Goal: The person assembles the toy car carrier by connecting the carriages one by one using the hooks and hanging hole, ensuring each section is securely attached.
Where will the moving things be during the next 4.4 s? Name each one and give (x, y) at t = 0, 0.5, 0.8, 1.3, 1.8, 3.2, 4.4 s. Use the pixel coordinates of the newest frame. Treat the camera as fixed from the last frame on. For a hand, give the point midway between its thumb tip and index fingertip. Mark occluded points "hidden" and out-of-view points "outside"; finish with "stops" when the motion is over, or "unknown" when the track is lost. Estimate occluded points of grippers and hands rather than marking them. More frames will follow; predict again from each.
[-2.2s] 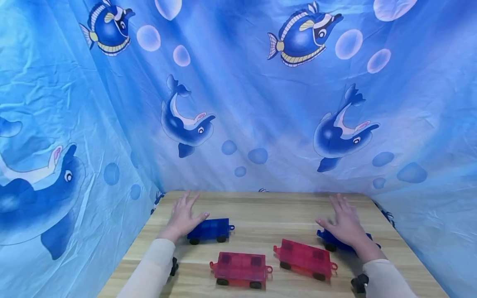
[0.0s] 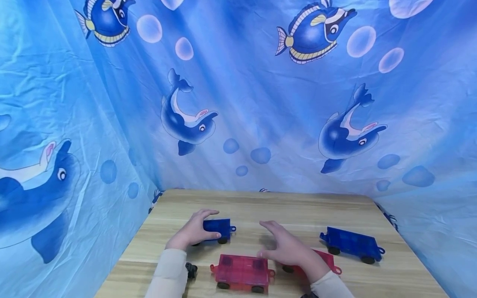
red toy carriage: (242, 272) (242, 272) (242, 271) (241, 272) (243, 271) (253, 251) (256, 241)
right hand: (254, 239) (238, 267) (238, 276) (238, 276) (239, 274) (249, 254) (253, 246)

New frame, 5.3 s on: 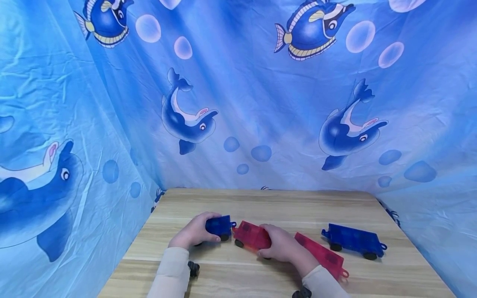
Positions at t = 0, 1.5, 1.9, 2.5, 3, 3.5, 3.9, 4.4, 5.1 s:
blue toy carriage: (209, 228) (208, 232) (204, 231) (199, 234) (192, 237) stops
red toy carriage: (257, 238) (258, 240) (255, 238) (250, 238) (242, 238) stops
left hand: (216, 229) (214, 235) (211, 234) (206, 236) (198, 239) (196, 239) (194, 239) (196, 239) (208, 227)
right hand: (254, 243) (255, 243) (259, 241) (284, 244) (298, 244) (301, 252) stops

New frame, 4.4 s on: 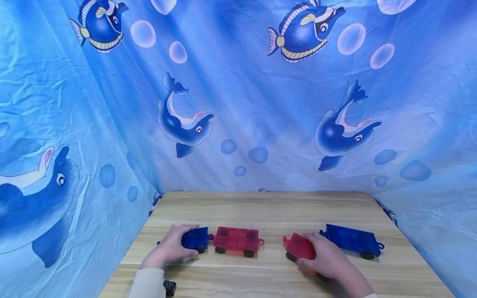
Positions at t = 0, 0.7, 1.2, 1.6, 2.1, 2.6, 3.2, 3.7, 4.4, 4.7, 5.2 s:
blue toy carriage: (186, 240) (186, 240) (186, 240) (186, 240) (186, 240) (186, 240) (186, 240) (184, 241) (178, 242) stops
red toy carriage: (236, 240) (236, 240) (236, 240) (236, 240) (236, 240) (236, 240) (238, 241) (235, 241) (230, 239) (227, 237) (226, 236)
red toy carriage: (313, 254) (312, 253) (309, 252) (307, 251) (305, 249) (302, 247) (302, 248) (301, 248) (293, 246) (290, 245) (284, 244)
left hand: (193, 241) (205, 229) (213, 225) (223, 226) (237, 229) (246, 236) (247, 244) (245, 244) (238, 242) stops
right hand: (297, 252) (296, 252) (293, 250) (291, 248) (289, 247) (287, 247) (286, 248) (286, 249) (279, 247) (275, 244) (270, 244)

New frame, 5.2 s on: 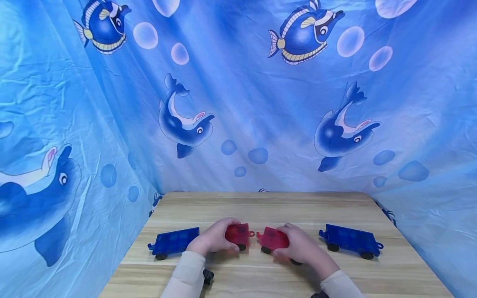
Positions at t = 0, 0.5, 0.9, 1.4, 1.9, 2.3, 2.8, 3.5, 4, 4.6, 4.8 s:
red toy carriage: (285, 243) (280, 243) (279, 243) (279, 242) (280, 242) (281, 242) (281, 241) (280, 241) (278, 241) stops
right hand: (271, 244) (266, 243) (265, 243) (266, 244) (266, 243) (266, 242) (268, 241) (267, 242) (267, 242) (292, 232) (302, 230)

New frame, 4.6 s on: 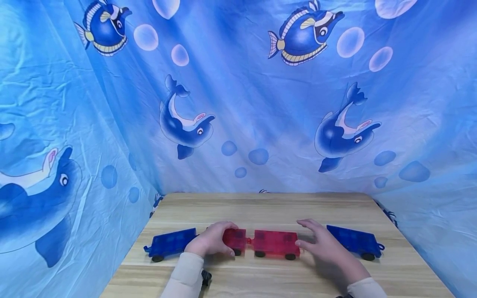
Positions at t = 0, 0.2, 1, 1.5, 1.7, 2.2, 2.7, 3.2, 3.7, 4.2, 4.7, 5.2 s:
blue toy carriage: (353, 241) (353, 241) (353, 241) (353, 241) (353, 241) (351, 242) (350, 243) (347, 244) (343, 244) (338, 245) (334, 246) (331, 247)
left hand: (233, 245) (232, 245) (230, 244) (227, 244) (226, 245) (226, 243) (231, 236) (244, 233) (259, 236) (270, 241) stops
right hand: (293, 233) (303, 231) (336, 230) (342, 237) (342, 240) (341, 241) (340, 242) (336, 243) (332, 244) (327, 245) (324, 247) (321, 248)

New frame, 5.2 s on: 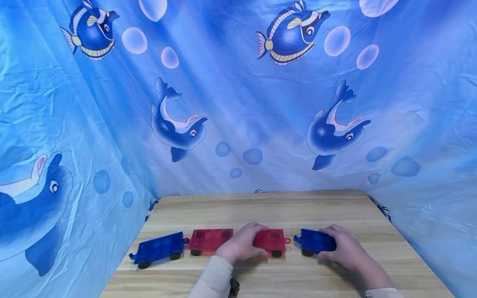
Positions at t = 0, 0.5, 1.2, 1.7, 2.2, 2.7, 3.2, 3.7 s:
blue toy carriage: (160, 248) (160, 248) (162, 247) (162, 247) (162, 247) (162, 247) (162, 247) (169, 246)
red toy carriage: (262, 241) (261, 239) (265, 240) (265, 240) (265, 243) (266, 243) (266, 243) (272, 243)

